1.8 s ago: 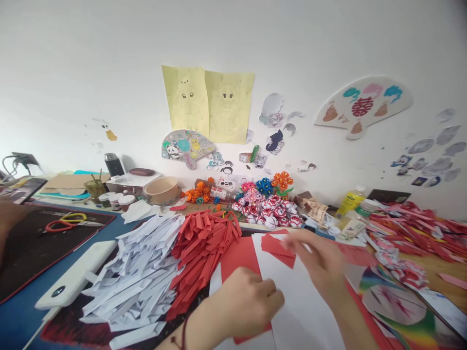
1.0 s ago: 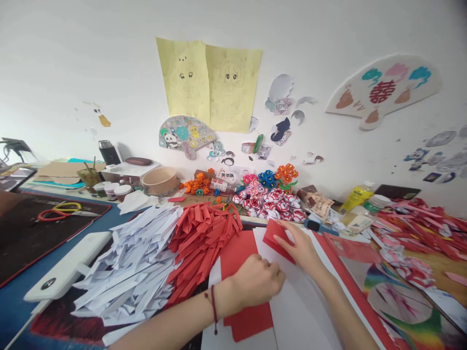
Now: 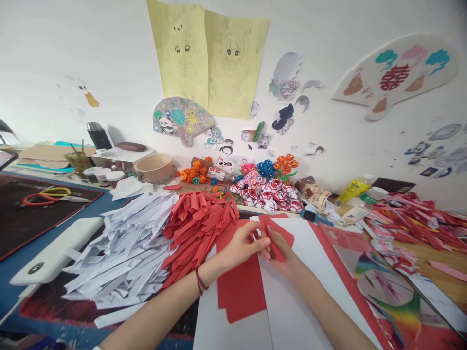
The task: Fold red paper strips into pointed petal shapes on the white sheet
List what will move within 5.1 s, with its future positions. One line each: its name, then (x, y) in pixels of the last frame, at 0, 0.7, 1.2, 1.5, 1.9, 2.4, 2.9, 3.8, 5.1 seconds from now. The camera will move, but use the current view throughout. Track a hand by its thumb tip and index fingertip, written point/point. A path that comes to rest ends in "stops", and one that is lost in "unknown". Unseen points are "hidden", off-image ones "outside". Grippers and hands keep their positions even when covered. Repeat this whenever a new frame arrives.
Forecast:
small red paper piece: (264, 231) (261, 235) (262, 236) (257, 236) (259, 241) (260, 242) (259, 241) (258, 240) (259, 244)
left hand: (273, 240)/(269, 236) (260, 226)/(260, 242) (263, 228)/(265, 232) (262, 226)/(264, 229) (266, 232)/(260, 243) (263, 228)/(265, 234) (261, 226)/(261, 230) (261, 225)/(259, 230) (260, 227)/(259, 234)
right hand: (269, 226)/(268, 250) (263, 230)/(265, 253) (261, 231)/(260, 232) (265, 232)/(263, 239) (268, 229)/(267, 228) (268, 230)/(268, 230) (267, 231)/(267, 231) (266, 231)/(266, 229) (266, 232)/(266, 235)

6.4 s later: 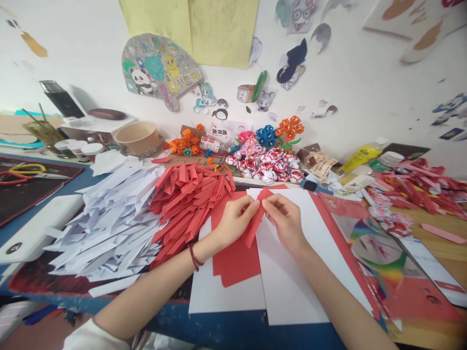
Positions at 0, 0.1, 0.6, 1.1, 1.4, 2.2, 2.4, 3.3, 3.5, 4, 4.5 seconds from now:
small red paper piece: (255, 219) (256, 218) (256, 215) (257, 217) (260, 215) (272, 207) (274, 206) (277, 206) (274, 204) (264, 206) (265, 236)
left hand: (260, 202)/(250, 216) (262, 203)/(253, 217) (261, 203)/(255, 218) (263, 206)/(260, 221) (266, 206)/(262, 224) (266, 210)/(263, 228) (267, 211)/(262, 229) (267, 211)/(266, 232) (270, 215)/(266, 217) (257, 208)/(255, 204) (253, 218)/(247, 226)
right hand: (265, 202)/(265, 208) (265, 201)/(266, 208) (264, 202)/(266, 208) (263, 202)/(265, 209) (269, 199)/(268, 204) (286, 189)/(285, 194) (289, 188)/(288, 194) (282, 202)/(268, 204) (274, 200)/(266, 201) (266, 200)/(269, 215) (263, 222)/(276, 239)

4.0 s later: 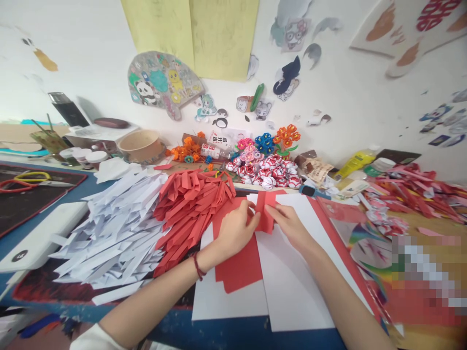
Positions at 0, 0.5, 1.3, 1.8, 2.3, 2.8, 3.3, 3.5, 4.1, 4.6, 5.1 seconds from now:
small red paper piece: (264, 211) (266, 241) (265, 237) (259, 232) (264, 235) stops
left hand: (257, 213)/(255, 210) (254, 224)/(248, 231) (257, 220)/(252, 227) (253, 217)/(253, 220) (253, 219)/(251, 226) (254, 218)/(251, 226) (256, 219)/(254, 225) (256, 221)/(254, 226) (254, 222)/(255, 224) (255, 222)/(254, 226) (261, 226)/(258, 222)
right hand: (266, 205)/(270, 220) (263, 227)/(276, 243) (269, 219)/(270, 224) (267, 215)/(265, 216) (266, 217)/(269, 205) (267, 218)/(269, 215) (270, 220)/(267, 221) (272, 220)/(267, 218) (272, 222)/(267, 219) (272, 223)/(266, 219) (268, 225)/(264, 219)

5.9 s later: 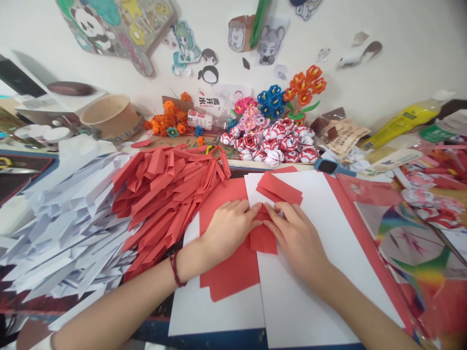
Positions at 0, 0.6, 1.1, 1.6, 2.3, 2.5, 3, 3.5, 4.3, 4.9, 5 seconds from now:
left hand: (261, 222)/(259, 207) (255, 220)/(260, 206) (256, 218)/(260, 205) (253, 220)/(261, 205) (251, 222)/(248, 225) (254, 223)/(251, 232) (252, 219)/(259, 210) (251, 216)/(259, 208) stops

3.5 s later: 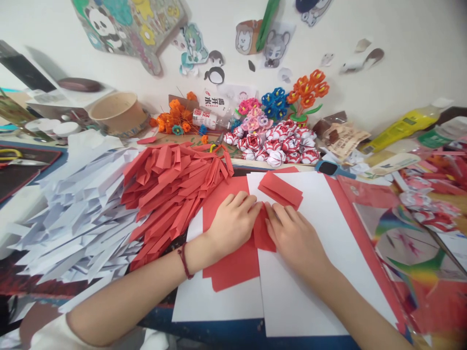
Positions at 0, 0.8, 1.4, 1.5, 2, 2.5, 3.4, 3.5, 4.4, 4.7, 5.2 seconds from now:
small red paper piece: (263, 228) (264, 229) (263, 229) (263, 229) (264, 230) (262, 228) (261, 233) (260, 234) (257, 229) (271, 209) (271, 199)
left hand: (253, 212)/(260, 205) (250, 213)/(262, 204) (251, 212)/(262, 202) (250, 211)/(261, 202) (254, 213)/(262, 206) (249, 213)/(258, 210) (260, 208)/(258, 214) (261, 209)/(259, 214) (261, 208)/(260, 217) (262, 201)/(260, 207) (265, 201)/(247, 209)
right hand: (270, 221)/(266, 206) (270, 221)/(266, 210) (270, 221)/(266, 209) (271, 221)/(266, 210) (271, 221)/(267, 210) (274, 222)/(271, 221) (273, 211)/(271, 215) (273, 211)/(276, 220) (269, 228)/(283, 238) (285, 214)/(294, 227) (282, 217)/(285, 222)

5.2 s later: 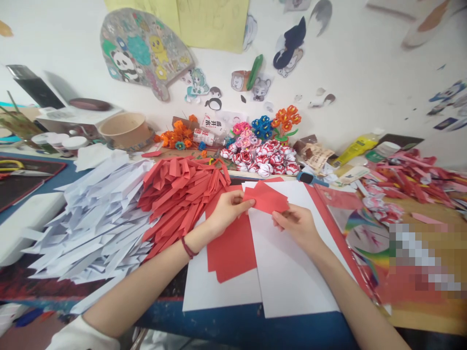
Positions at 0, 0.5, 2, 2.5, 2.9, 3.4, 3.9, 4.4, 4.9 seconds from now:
small red paper piece: (264, 199) (264, 222) (261, 229) (261, 231) stops
left hand: (259, 200)/(245, 208) (260, 211)/(249, 219) (252, 212)/(257, 213) (255, 216)/(259, 215) (254, 217)/(255, 217) (252, 221)/(257, 215) stops
right hand: (273, 213)/(275, 219) (269, 212)/(266, 209) (268, 215)/(271, 221) (270, 218)/(265, 213) (272, 217)/(268, 212) (271, 225)/(266, 214) stops

